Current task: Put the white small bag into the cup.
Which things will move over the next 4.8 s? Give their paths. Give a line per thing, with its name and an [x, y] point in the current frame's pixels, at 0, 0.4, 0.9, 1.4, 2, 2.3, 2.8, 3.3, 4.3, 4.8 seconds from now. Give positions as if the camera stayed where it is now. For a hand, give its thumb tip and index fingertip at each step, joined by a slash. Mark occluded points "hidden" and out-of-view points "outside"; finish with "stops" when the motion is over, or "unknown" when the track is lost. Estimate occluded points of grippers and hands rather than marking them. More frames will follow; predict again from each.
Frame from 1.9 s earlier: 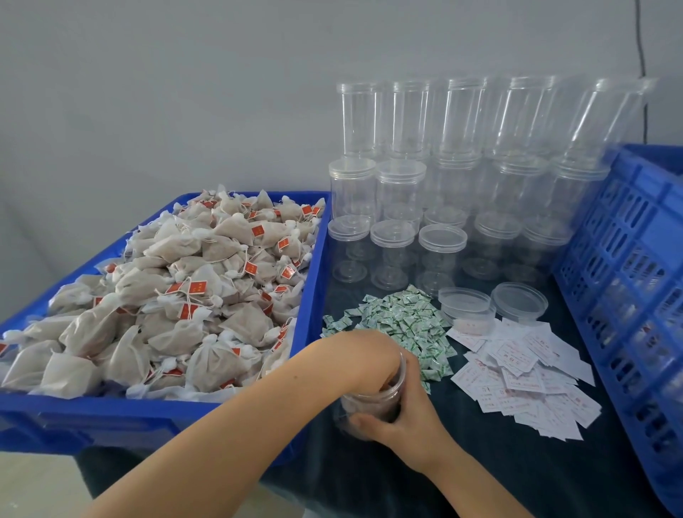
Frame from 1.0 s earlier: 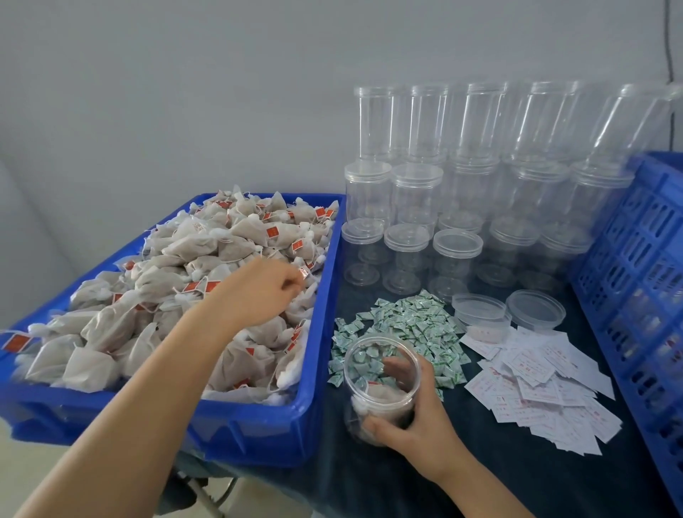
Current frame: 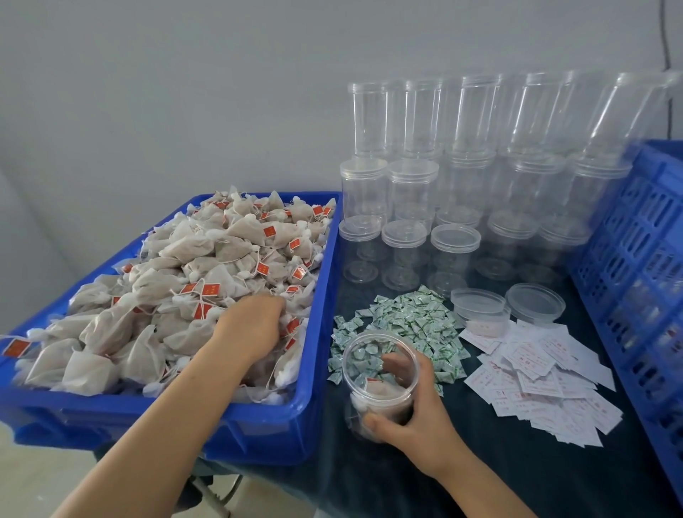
white tea bag with red tag: hidden [289, 280] [365, 297] [382, 359] [390, 378] [393, 378] [400, 381] [396, 394] [379, 384] [373, 378]
left hand: [276, 314]/[280, 314] [285, 275]/[287, 277] [359, 282]/[365, 274] [387, 340]/[389, 337] [396, 352]/[390, 355] [399, 352]/[392, 347] [391, 362]/[380, 373] [383, 379]/[376, 388] [403, 356]/[393, 368] [395, 300]/[402, 294]

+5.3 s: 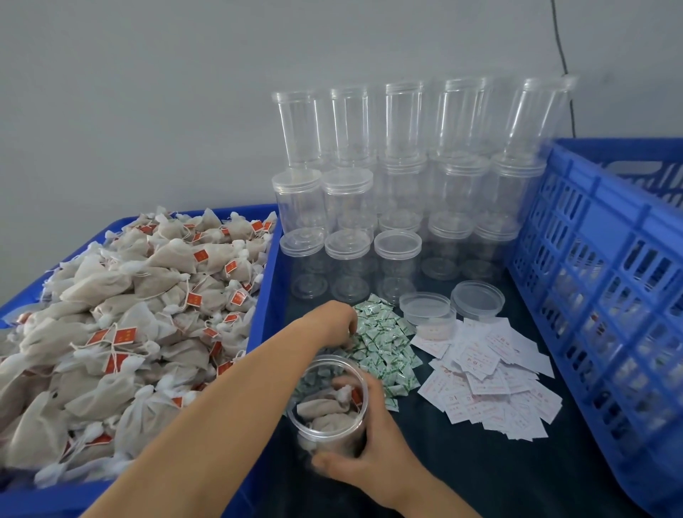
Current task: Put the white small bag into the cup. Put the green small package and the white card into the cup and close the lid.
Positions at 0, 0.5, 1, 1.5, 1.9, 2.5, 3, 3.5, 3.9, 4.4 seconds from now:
clear plastic cup: [331, 417] [328, 417] [329, 422] [331, 428] [332, 429] [440, 418] [490, 424] stops
white tea bag with red tag: [322, 407] [321, 407] [321, 406] [323, 422] [324, 422] [431, 402] [478, 410] stops
small green packet: hidden [354, 321] [331, 368] [340, 411] [342, 410] [454, 407] [504, 421] stops
white card with red print: hidden hidden hidden hidden hidden hidden hidden [469, 342] [467, 343] [468, 319]
left hand: [348, 339]/[353, 329] [353, 313]/[355, 316] [326, 356]/[327, 354] [324, 387]/[340, 394] [319, 388]/[330, 404] [435, 324]/[429, 323] [478, 356]/[459, 340] [458, 338]/[455, 339] [460, 330]/[453, 333] [457, 318]/[461, 318]
right hand: [316, 455]/[339, 376] [310, 456]/[336, 373] [312, 458]/[338, 370] [313, 457]/[337, 371] [313, 456]/[337, 370] [420, 464]/[447, 370] [467, 468]/[494, 386] [472, 463]/[497, 382] stops

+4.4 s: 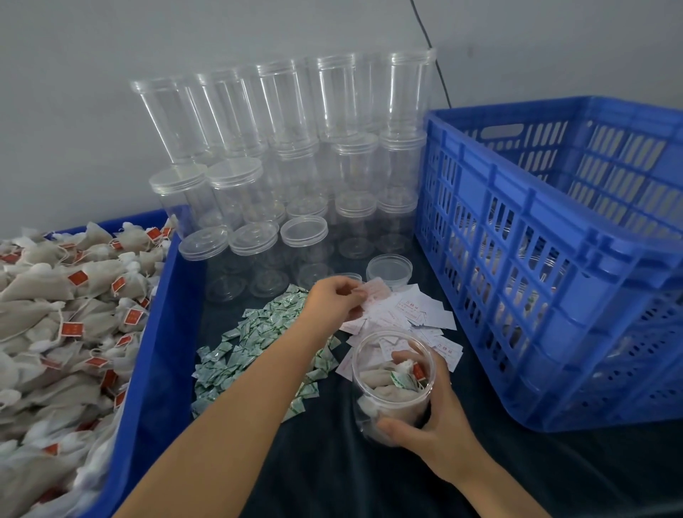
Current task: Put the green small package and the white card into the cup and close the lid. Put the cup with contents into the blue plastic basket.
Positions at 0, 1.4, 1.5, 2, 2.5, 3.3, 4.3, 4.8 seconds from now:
clear plastic cup: [392, 388] [391, 407] [390, 408] [391, 395] [387, 388] [403, 263] [473, 132] hidden
white card with red print: [372, 293] [393, 384] [396, 388] [392, 381] [390, 381] [406, 264] hidden hidden
left hand: [363, 294]/[366, 293] [404, 355]/[420, 372] [411, 362]/[422, 382] [402, 341]/[410, 340] [350, 360]/[367, 342] [351, 330]/[367, 320] [401, 316]/[405, 319] [408, 309]/[410, 315]
right hand: [377, 428]/[400, 346] [377, 418]/[400, 347] [377, 418]/[399, 348] [376, 428]/[398, 347] [378, 427]/[383, 296] [392, 268]/[350, 200] [464, 139]/[475, 115] unknown

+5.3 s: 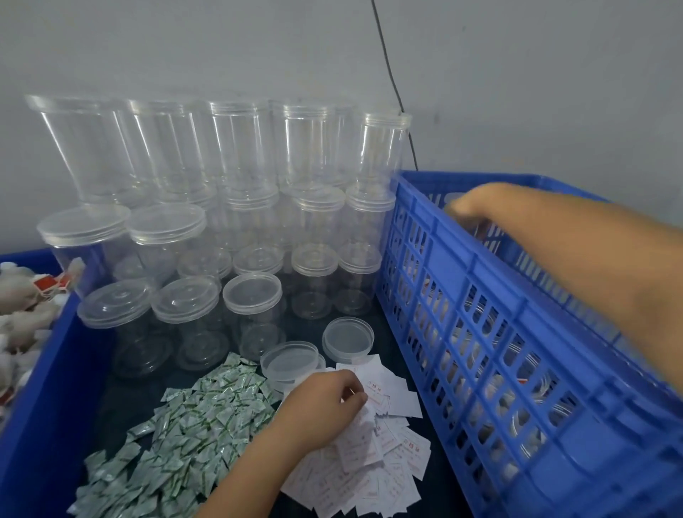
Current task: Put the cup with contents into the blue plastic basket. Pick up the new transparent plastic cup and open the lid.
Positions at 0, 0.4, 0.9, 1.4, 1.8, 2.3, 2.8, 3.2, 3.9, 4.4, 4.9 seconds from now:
clear plastic cup: [257, 318] [257, 318] [257, 318] [253, 317] [246, 316] [215, 436] [219, 451] [209, 471] [197, 468] [194, 450] [165, 456]
clear plastic lid: [253, 293] [253, 293] [253, 293] [248, 287] [260, 274] [278, 423] [270, 426] [264, 452] [271, 453] [283, 387] [290, 338]
left hand: [364, 388]/[366, 391] [357, 392]/[357, 395] [254, 429]/[261, 444] [237, 422]/[244, 431] [259, 404]/[236, 362] [226, 506]/[215, 413] [236, 508]/[223, 414] outside/[208, 411] [167, 494]/[197, 451] [201, 517]/[165, 439] [205, 491]/[89, 433]
right hand: [443, 246]/[449, 247] [374, 178]/[380, 175] [225, 309]/[263, 272] [221, 314]/[257, 271] [220, 298]/[275, 235] [246, 383]/[251, 380] [249, 439]/[255, 385] [266, 508]/[218, 420] [246, 431]/[247, 442] [257, 405]/[260, 344] [266, 336]/[301, 318]

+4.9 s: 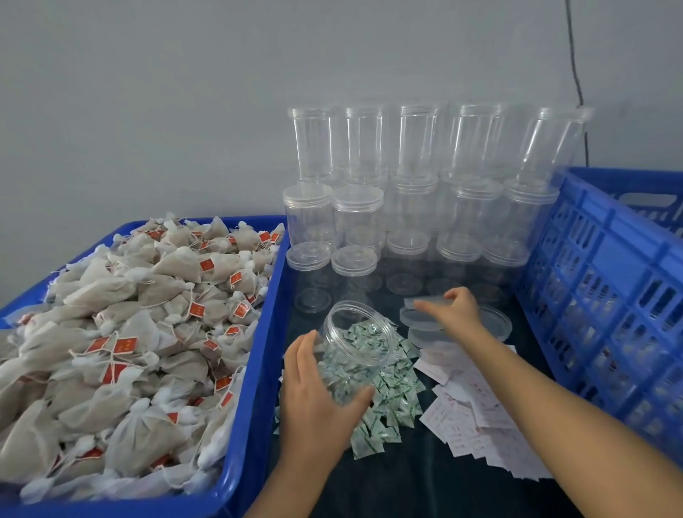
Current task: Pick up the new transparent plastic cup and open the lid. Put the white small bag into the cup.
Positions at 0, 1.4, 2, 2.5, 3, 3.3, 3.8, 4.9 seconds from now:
clear plastic cup: [350, 357] [335, 420] [313, 455] [317, 453] [316, 456] [316, 454] [315, 455] [320, 459]
clear plastic lid: [429, 311] [423, 324] stops
white tea bag with red tag: hidden hidden hidden hidden [164, 288] [174, 279] [209, 315] [329, 423]
left hand: [377, 386]/[313, 323] [340, 448]/[318, 372] [160, 319]/[165, 280] [176, 315]/[177, 289] [163, 304]/[166, 300] [179, 294]/[178, 296] [207, 289]/[203, 281] [350, 401]/[340, 389]
right hand: [411, 302]/[442, 295] [313, 444]/[344, 345] [290, 507]/[322, 391] [293, 501]/[323, 393] [294, 500]/[324, 393] [293, 498]/[323, 394] [294, 499]/[326, 394] [298, 483]/[324, 389]

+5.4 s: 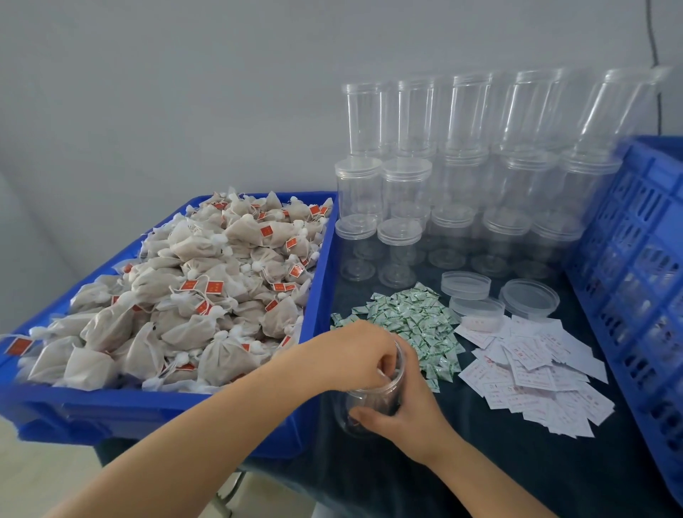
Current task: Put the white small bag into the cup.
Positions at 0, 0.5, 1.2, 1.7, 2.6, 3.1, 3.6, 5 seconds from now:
white tea bag with red tag: [378, 386] [366, 409] stops
white tea bag with red tag: [280, 316] [280, 316] [280, 316] [280, 316] [280, 316] [289, 312] [293, 278] [377, 348]
left hand: [383, 369]/[391, 375] [382, 392]/[385, 392] [390, 376]/[390, 388] [302, 275]/[309, 258] [295, 311]/[282, 308] [279, 307]/[281, 302] [294, 276]/[289, 277] [375, 334]/[382, 334]

